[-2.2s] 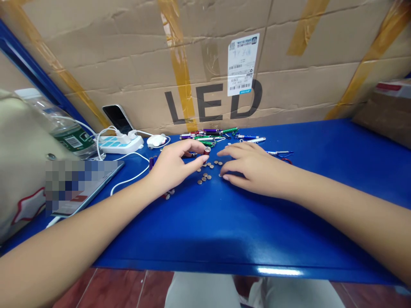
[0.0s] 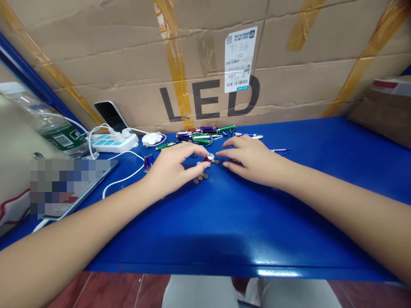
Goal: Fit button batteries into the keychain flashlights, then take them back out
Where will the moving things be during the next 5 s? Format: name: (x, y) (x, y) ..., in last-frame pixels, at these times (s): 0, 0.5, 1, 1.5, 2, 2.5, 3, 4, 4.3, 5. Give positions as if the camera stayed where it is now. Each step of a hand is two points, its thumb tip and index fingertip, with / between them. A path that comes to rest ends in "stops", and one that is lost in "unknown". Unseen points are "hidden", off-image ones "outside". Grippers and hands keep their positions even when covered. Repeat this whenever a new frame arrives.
red keychain flashlight: (206, 159) (205, 157) (207, 160) (207, 161) (206, 160) (207, 162) (209, 165) (209, 168) (207, 167) (207, 161)
silver flashlight end cap: hidden hidden hidden hidden (258, 174) (256, 171) (242, 170) (220, 164) (221, 164) (219, 159)
left hand: (208, 163)/(209, 157) (206, 161)/(208, 157) (207, 165)/(210, 159) (208, 165)/(210, 161) (210, 166)/(211, 160) (212, 168)/(211, 162) (212, 171)/(213, 165) (213, 173)/(215, 168) (212, 171)/(217, 164) (212, 165)/(214, 158)
right hand: (224, 161)/(216, 157) (223, 165)/(223, 167) (221, 154)/(220, 156) (225, 154)/(219, 154) (259, 168)/(254, 168) (259, 167)/(251, 175) (242, 166)/(237, 174) (226, 163)/(222, 166) (227, 164)/(230, 175) (226, 162)/(226, 164)

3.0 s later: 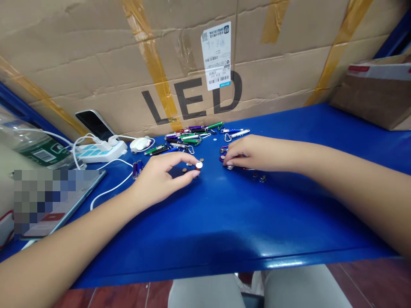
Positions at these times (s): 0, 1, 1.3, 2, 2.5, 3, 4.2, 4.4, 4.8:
red keychain flashlight: (195, 166) (195, 169) (192, 168) (193, 162) (198, 171) (202, 171) (188, 178) (188, 174) (186, 170)
silver flashlight end cap: (230, 167) (204, 164) (206, 164) (203, 159) (207, 170) (208, 169) (191, 178) (191, 173) (189, 166)
left hand: (198, 172)/(200, 165) (198, 174)/(201, 168) (197, 172)/(202, 165) (196, 166)/(199, 158) (198, 176)/(209, 166) (193, 176)/(209, 169) (199, 174)/(200, 180) (198, 170)/(195, 179) (198, 167)/(198, 174)
right hand: (229, 163)/(226, 171) (210, 163)/(207, 165) (210, 163)/(216, 173) (211, 161)/(213, 163) (210, 171)/(218, 180) (204, 167)/(213, 186) (216, 181)/(220, 183) (209, 180)/(215, 182) (210, 174)/(212, 171)

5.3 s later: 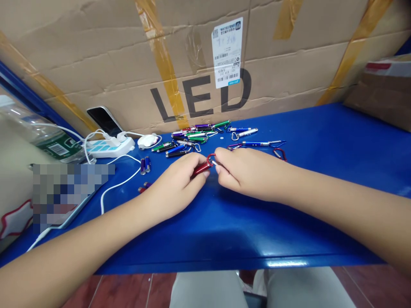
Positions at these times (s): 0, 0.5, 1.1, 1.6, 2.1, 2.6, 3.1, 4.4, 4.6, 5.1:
red keychain flashlight: (200, 169) (201, 168) (169, 143) (168, 145) (169, 150) stops
blue keychain flashlight: (148, 163) (148, 163) hidden hidden (155, 165) (161, 164) (186, 161) (196, 167) stops
red carabiner clip: (212, 159) (212, 154) (180, 136) hidden hidden hidden hidden hidden hidden hidden
button battery: hidden hidden hidden hidden hidden hidden (216, 169) (204, 167) stops
button battery: hidden hidden (208, 159) (208, 159) (208, 159) (208, 159) (208, 159) (214, 165) (215, 166) (217, 167)
left hand: (208, 171)/(208, 174) (210, 170)/(207, 177) (180, 143)/(178, 144) (167, 137)/(166, 134) (155, 158)/(154, 162) (155, 165)/(161, 163) (191, 170)/(191, 166) (198, 173)/(203, 170) stops
right hand: (217, 167)/(218, 167) (217, 161)/(218, 163) (220, 154)/(224, 149) (227, 159)/(229, 155) (224, 162)/(222, 159) (215, 171)/(205, 168) (219, 168)/(218, 171) (215, 166)/(206, 161) (215, 166)/(215, 165) (219, 167)/(216, 168)

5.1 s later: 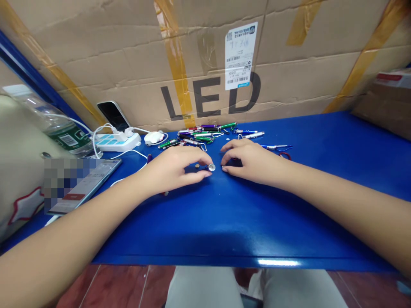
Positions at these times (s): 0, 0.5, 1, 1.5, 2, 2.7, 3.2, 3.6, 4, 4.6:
blue keychain flashlight: (205, 167) (207, 167) (188, 152) (199, 153) (206, 159) (203, 158) (205, 161) (206, 170) (208, 165) (215, 160)
silver flashlight end cap: (277, 182) (277, 182) (277, 182) (277, 182) (277, 182) (277, 182) (268, 177) (223, 166) (222, 161) (225, 159)
button battery: (223, 167) (213, 166) hidden hidden hidden hidden hidden hidden hidden hidden
button battery: hidden hidden (206, 174) (216, 165) (212, 159) (207, 155) (209, 159) hidden hidden hidden
left hand: (208, 173)/(211, 170) (209, 173)/(212, 169) (200, 151)/(196, 147) (205, 160)/(205, 155) (210, 166)/(210, 163) (205, 162)/(206, 158) (208, 167)/(211, 162) (213, 173)/(217, 169) (213, 169)/(220, 164) (210, 164)/(221, 157)
right hand: (225, 167)/(222, 168) (216, 167)/(213, 166) (211, 177)/(205, 173) (216, 166)/(215, 167) (215, 160)/(212, 155) (254, 161)/(252, 160) (265, 173)/(269, 179) (225, 168)/(229, 168) (226, 164)/(228, 167) (221, 158)/(232, 170)

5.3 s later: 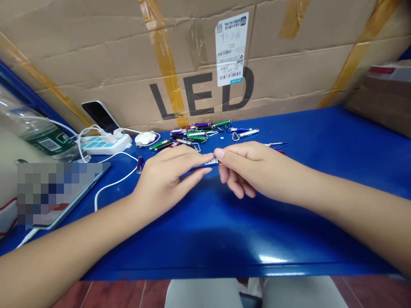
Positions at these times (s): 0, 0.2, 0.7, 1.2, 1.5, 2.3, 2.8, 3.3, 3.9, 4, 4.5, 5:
blue keychain flashlight: (207, 163) (211, 162) (202, 163) (210, 163) (208, 161) (205, 165) (192, 158) (197, 159) (197, 187) (197, 188) (199, 187) (190, 165)
silver flashlight end cap: (216, 160) (217, 161) (217, 159) (217, 162) (215, 161) (217, 163) (208, 153) (211, 156) (208, 186) (208, 187) (209, 189) (204, 159)
blue carabiner clip: hidden hidden hidden hidden hidden hidden (236, 147) (245, 145) (215, 178) (215, 179) (215, 176) (212, 153)
left hand: (207, 168)/(215, 160) (204, 169)/(215, 163) (209, 168)/(212, 158) (200, 168)/(215, 163) (186, 166)/(212, 163) (203, 170)/(209, 160) (198, 162)/(200, 152) (198, 164)/(206, 153) (201, 178)/(209, 177) (202, 178)/(210, 177) (199, 177)/(211, 173) (208, 165)/(196, 167)
right hand: (209, 151)/(224, 179) (210, 150)/(223, 181) (221, 161)/(230, 166) (215, 158)/(219, 177) (213, 157)/(218, 176) (218, 166)/(231, 175) (247, 154)/(248, 153) (256, 151)/(256, 153) (216, 182)/(210, 177) (214, 185)/(222, 194) (207, 180)/(221, 189) (216, 160)/(220, 163)

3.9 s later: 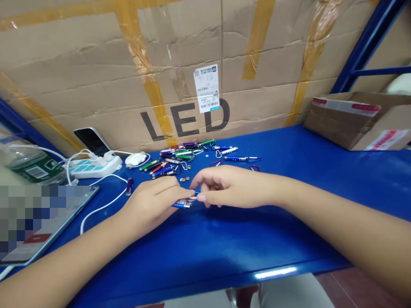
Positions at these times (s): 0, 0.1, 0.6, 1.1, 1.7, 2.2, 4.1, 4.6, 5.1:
blue keychain flashlight: (182, 204) (181, 206) (184, 205) (175, 185) (180, 181) (180, 179) (161, 170) stops
purple keychain flashlight: hidden hidden hidden hidden hidden hidden (142, 210) (142, 210) (155, 201)
silver flashlight end cap: (190, 204) (190, 204) (191, 206) (186, 179) (186, 177) hidden hidden hidden hidden
blue carabiner clip: (198, 195) (197, 196) (198, 193) (196, 172) (199, 163) (195, 170) (180, 167) stops
left hand: (185, 196)/(192, 195) (185, 196)/(192, 195) (183, 195)/(193, 191) (190, 184)/(181, 186) (184, 173)/(188, 193) (187, 179)/(181, 196) unknown
right hand: (197, 199)/(193, 195) (195, 202)/(204, 210) (190, 198)/(202, 205) (198, 179)/(203, 181) (200, 171)/(202, 170) (196, 178)/(198, 175) (216, 167)/(214, 162) (217, 166)/(215, 161) (216, 167)/(216, 166)

